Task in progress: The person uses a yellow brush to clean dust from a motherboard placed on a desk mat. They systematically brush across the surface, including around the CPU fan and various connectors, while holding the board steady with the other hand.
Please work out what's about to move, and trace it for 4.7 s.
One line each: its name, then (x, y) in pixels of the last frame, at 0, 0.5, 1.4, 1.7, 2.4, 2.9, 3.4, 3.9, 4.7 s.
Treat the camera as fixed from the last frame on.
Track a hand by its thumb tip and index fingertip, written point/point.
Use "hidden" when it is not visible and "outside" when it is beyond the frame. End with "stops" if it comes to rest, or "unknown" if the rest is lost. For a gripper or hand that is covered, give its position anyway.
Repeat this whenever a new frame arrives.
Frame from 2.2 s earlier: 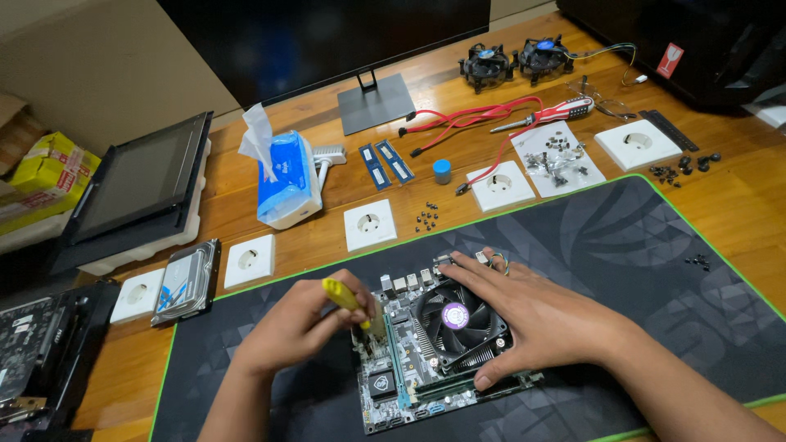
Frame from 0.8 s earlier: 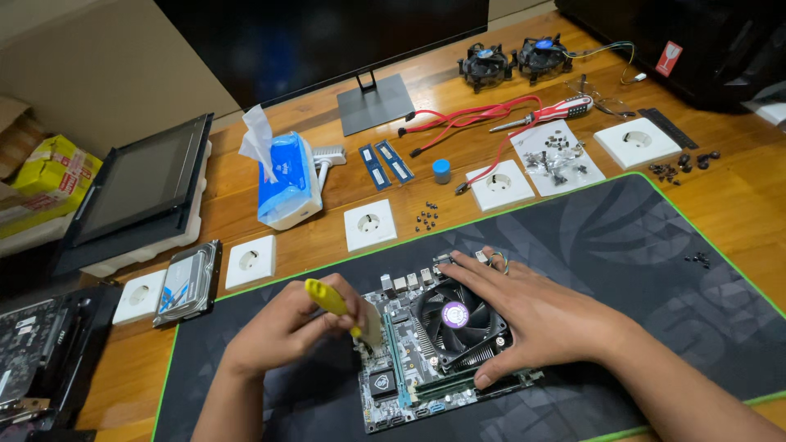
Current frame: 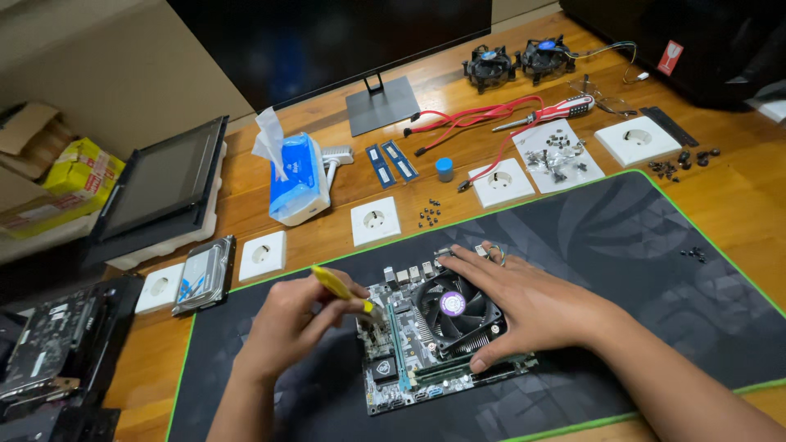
yellow-handled paint brush: (351, 298) (341, 302) (316, 294) (316, 296) (331, 320) (360, 322) (348, 329) (348, 357) (339, 403)
left hand: (353, 303)/(354, 304) (339, 296)/(338, 298) (309, 284)/(316, 267) (310, 287)/(314, 275) (329, 319)/(332, 310) (361, 322)/(371, 317) (343, 338)/(358, 320) (346, 360)/(366, 360) (341, 408)/(356, 405)

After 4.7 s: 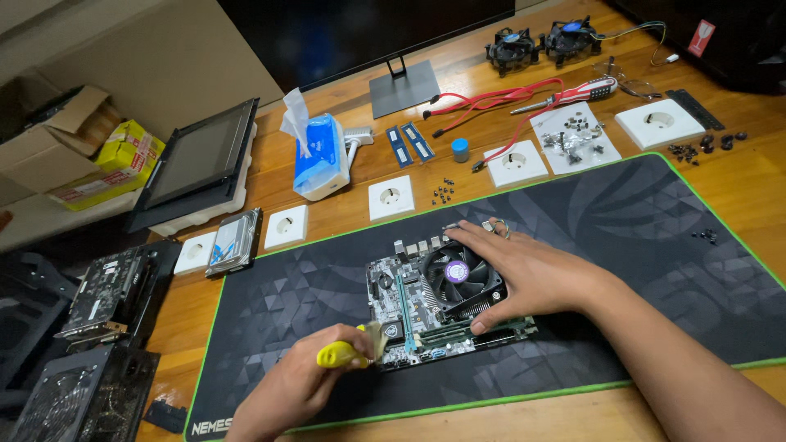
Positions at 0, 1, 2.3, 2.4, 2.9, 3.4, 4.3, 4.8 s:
yellow-handled paint brush: (350, 351) (328, 339) (353, 334) (357, 332) (379, 328) (373, 324) (364, 288) (364, 283)
left hand: (351, 355)/(365, 354) (324, 335)/(331, 331) (354, 333)/(347, 326) (360, 335)/(348, 327) (388, 331)/(368, 330) (382, 329)/(366, 323) (374, 293)/(362, 287) (372, 288)/(359, 285)

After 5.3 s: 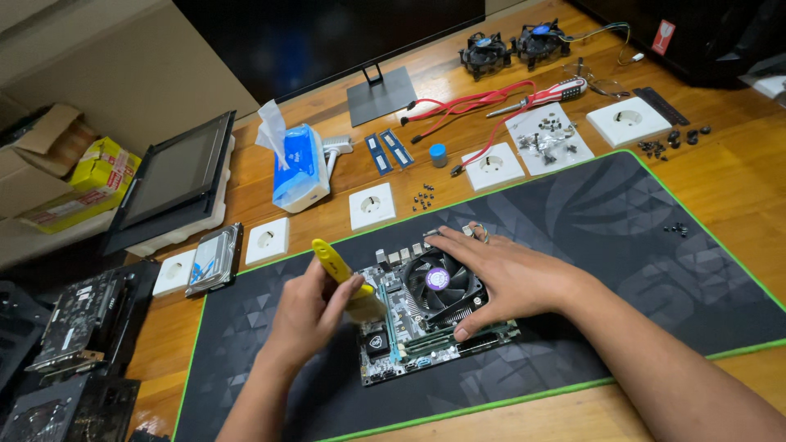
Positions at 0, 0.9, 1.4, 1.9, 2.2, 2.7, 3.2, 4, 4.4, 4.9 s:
yellow-handled paint brush: (349, 281) (354, 283) (356, 282) (350, 258) (355, 259) (361, 255) (355, 251) (340, 236) (315, 242) (320, 242)
left hand: (358, 285)/(345, 280) (359, 288)/(348, 286) (362, 287)/(351, 287) (362, 264)/(347, 266) (365, 261)/(350, 268) (372, 256)/(357, 260) (370, 252)/(351, 258) (346, 233)/(334, 235) (318, 236)/(313, 230) (324, 236)/(321, 229)

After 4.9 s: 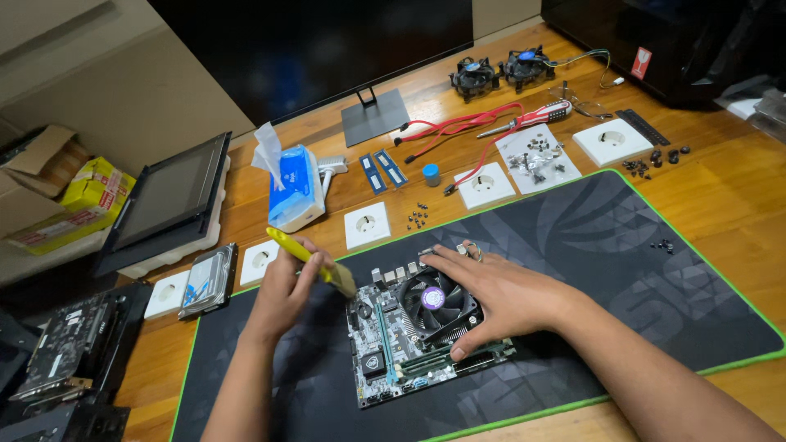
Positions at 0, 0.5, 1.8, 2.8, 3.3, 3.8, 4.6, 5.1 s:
yellow-handled paint brush: (314, 262) (322, 264) (316, 263) (309, 281) (290, 330) (303, 314) (308, 311) (314, 307)
left hand: (318, 256)/(316, 249) (328, 262)/(324, 254) (320, 256)/(307, 258) (308, 271)/(309, 268) (291, 322)/(294, 320) (299, 305)/(298, 304) (310, 304)/(305, 299) (320, 304)/(313, 299)

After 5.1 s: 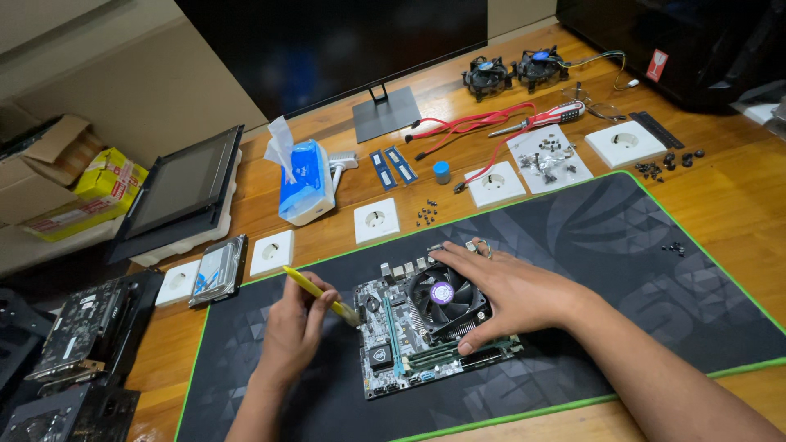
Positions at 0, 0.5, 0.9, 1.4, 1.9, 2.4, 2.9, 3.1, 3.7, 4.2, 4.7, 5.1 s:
yellow-handled paint brush: (324, 297) (326, 298) (342, 293) (346, 275) (372, 266) (376, 263) (362, 237) (347, 234) (357, 230) (373, 226) (373, 226) (383, 222)
left hand: (330, 294)/(323, 289) (330, 292)/(323, 288) (345, 291)/(347, 287) (353, 274)/(345, 269) (388, 266)/(369, 266) (393, 262)/(378, 268) (374, 228)/(364, 241) (356, 228)/(342, 234) (365, 226)/(351, 227) (375, 216)/(370, 220) (379, 215)/(370, 228) (389, 213)/(379, 221)
right hand: (462, 355)/(434, 254) (462, 353)/(432, 253) (461, 354)/(433, 253) (458, 361)/(435, 251) (456, 361)/(436, 253) (456, 361)/(436, 252) (456, 361)/(437, 251) (459, 361)/(438, 252) (455, 359)/(435, 251) (454, 362)/(433, 251) (453, 360)/(433, 251) (461, 345)/(433, 234)

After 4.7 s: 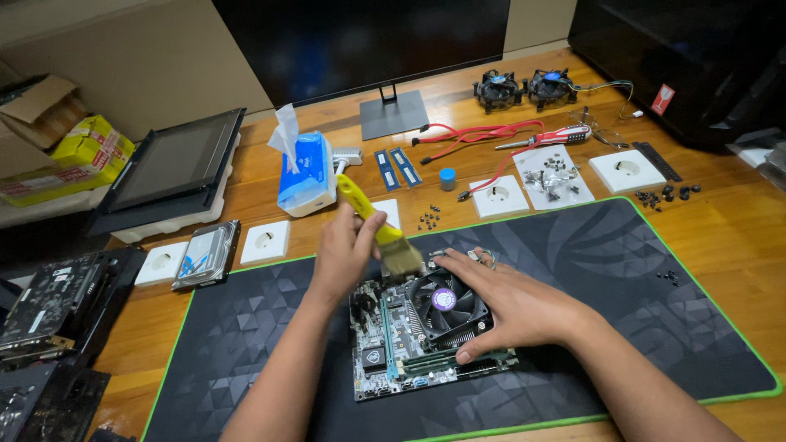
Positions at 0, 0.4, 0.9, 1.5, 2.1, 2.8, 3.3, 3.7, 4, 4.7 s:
yellow-handled paint brush: (379, 226) (389, 223) (392, 219) (391, 214) (396, 214) (397, 217) (396, 216) (390, 223) (382, 224) (373, 220)
left hand: (387, 215)/(375, 228) (396, 215)/(384, 222) (397, 213)/(389, 221) (390, 216)/(389, 211) (397, 212)/(397, 212) (399, 229)/(396, 226) (394, 229)/(394, 227) (390, 235)/(384, 233) (384, 231)/(381, 229) (375, 228)/(372, 226)
right hand: (452, 370)/(437, 257) (459, 355)/(441, 240) (408, 211)/(401, 162) (393, 200)/(392, 189) (398, 199)/(397, 193) (398, 207)/(405, 197) (394, 207)/(403, 198) (388, 214)/(392, 203) (383, 215)/(382, 202) (375, 209)/(368, 196)

